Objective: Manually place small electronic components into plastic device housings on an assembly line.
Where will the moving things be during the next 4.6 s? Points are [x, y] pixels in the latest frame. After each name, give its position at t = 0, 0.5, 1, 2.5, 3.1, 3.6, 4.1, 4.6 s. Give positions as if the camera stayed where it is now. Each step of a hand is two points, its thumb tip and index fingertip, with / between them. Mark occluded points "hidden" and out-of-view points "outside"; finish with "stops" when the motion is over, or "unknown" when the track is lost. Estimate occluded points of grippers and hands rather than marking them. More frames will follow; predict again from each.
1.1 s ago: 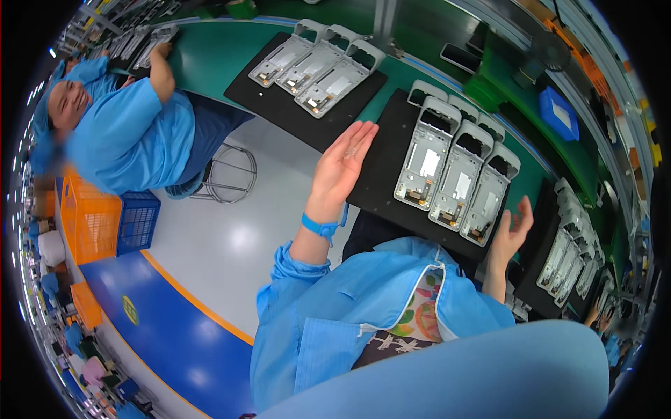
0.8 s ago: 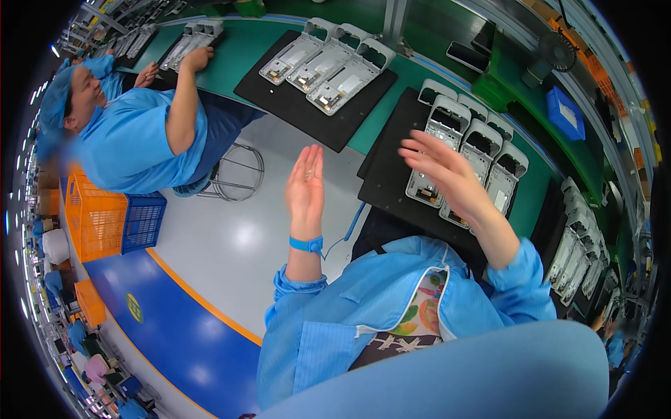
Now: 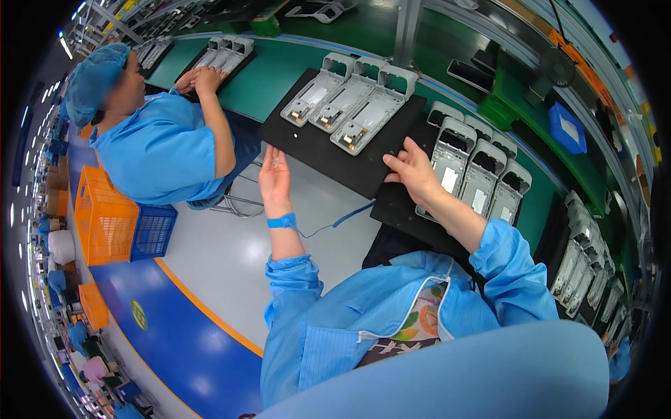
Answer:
black foam tray with three gray housings: [343, 123] [390, 151] [456, 208] [460, 199] stops
handful of small clear plastic parts: [276, 171] hidden hidden [486, 222] [482, 219] [481, 217] [472, 219] [465, 215]
left hand: [266, 151]/[271, 142] [274, 186]/[282, 170] [347, 235]/[359, 223] [476, 185]/[506, 207] [475, 185]/[505, 207] [472, 184]/[502, 206] [475, 226]/[491, 206] [475, 216]/[485, 206]
right hand: [383, 155]/[385, 143] [448, 213]/[451, 184] [502, 257]/[505, 238] [493, 237]/[498, 228] [488, 239]/[490, 228] [485, 236]/[488, 226] [503, 189]/[507, 187] [499, 192]/[499, 185]

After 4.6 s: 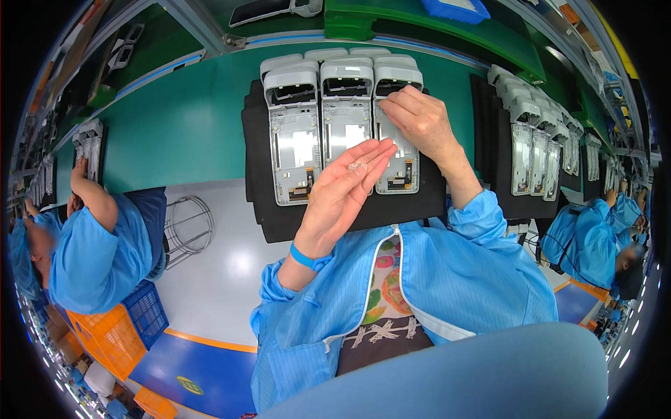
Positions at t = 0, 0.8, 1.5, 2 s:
left hand: [367, 165]/[378, 142] [322, 143]/[371, 129] [326, 145]/[373, 132] [330, 149]/[369, 132]
right hand: [393, 114]/[389, 107] [378, 156]/[377, 148] [373, 162]/[371, 155] [369, 164]/[365, 158]

